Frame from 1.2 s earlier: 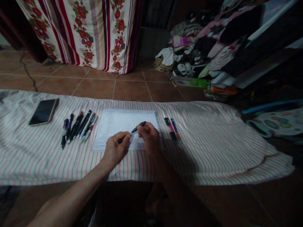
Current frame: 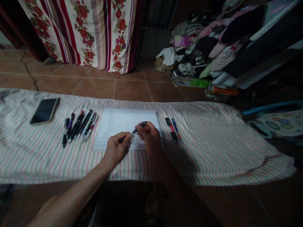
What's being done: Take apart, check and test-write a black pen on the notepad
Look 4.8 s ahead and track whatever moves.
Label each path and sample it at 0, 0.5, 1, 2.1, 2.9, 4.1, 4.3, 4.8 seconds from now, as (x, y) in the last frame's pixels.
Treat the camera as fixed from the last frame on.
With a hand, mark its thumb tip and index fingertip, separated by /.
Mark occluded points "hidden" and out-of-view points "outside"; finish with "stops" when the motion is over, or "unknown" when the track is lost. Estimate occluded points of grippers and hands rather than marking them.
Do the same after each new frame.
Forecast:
right hand: (137, 126)/(139, 127) (140, 126)/(139, 122) (141, 124)/(138, 120) (141, 124)/(138, 119) (138, 125)/(138, 126) (138, 125)/(139, 124) (138, 125)/(139, 124) (135, 126)/(140, 128)

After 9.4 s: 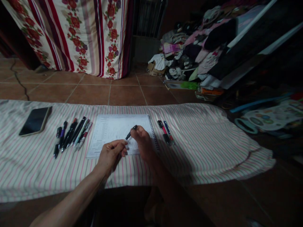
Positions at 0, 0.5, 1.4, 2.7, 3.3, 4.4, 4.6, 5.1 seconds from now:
left hand: (127, 142)/(128, 144) (127, 142)/(128, 144) (127, 142)/(128, 144) (125, 141)/(127, 144) (126, 141)/(127, 143) (128, 146)/(125, 132) (129, 148)/(127, 134) (128, 147)/(129, 144)

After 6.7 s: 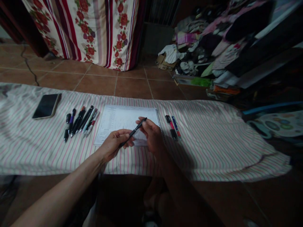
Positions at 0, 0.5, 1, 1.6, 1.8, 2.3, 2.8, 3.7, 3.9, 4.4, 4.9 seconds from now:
black pen: (133, 132) (134, 132) (135, 131) (135, 132) (134, 132) (133, 133) (133, 132) (130, 130) (128, 131) (128, 141) (128, 140)
right hand: (143, 122)/(139, 119) (144, 121)/(140, 119) (140, 123)/(141, 123) (139, 123)/(139, 124) (138, 124)/(137, 126) (137, 125)/(137, 126) (137, 124)/(137, 127) (133, 128)/(135, 126) (134, 131)/(134, 129) (131, 138)/(132, 145) (130, 134)/(134, 150)

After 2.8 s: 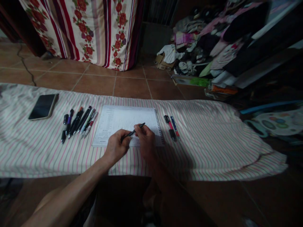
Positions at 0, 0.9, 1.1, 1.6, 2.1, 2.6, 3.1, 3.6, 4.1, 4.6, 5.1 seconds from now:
black pen: (132, 132) (129, 130) (127, 132) (126, 142) (126, 141) (128, 137) (127, 141) (128, 145) (125, 139) (125, 144) (125, 144)
right hand: (135, 125)/(135, 127) (132, 129)/(134, 126) (132, 132)/(132, 129) (129, 139)/(130, 145) (129, 134)/(133, 151) (134, 128)/(130, 133) (133, 140)/(132, 139) (133, 138)/(137, 150) (131, 139)/(130, 131) (131, 140)/(128, 141) (130, 138)/(128, 132)

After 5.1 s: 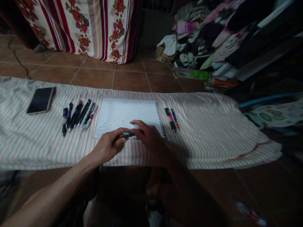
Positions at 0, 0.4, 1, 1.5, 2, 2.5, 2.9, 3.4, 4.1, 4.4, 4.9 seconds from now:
black pen: (127, 136) (128, 137) (128, 132) (129, 128) (131, 127) stops
left hand: (125, 139)/(130, 133) (127, 140)/(134, 135) (129, 133)/(133, 131) (131, 131)/(130, 123) (134, 130)/(134, 124) (136, 130)/(136, 127) (134, 129)/(133, 123) stops
right hand: (132, 129)/(129, 125) (132, 126)/(132, 125) (133, 125)/(131, 122) (130, 120)/(137, 127) (134, 117)/(137, 126) (136, 120)/(135, 119) (131, 118)/(138, 123) (139, 116)/(135, 116) (134, 118)/(136, 124) (139, 117)/(133, 115) (133, 119)/(136, 123)

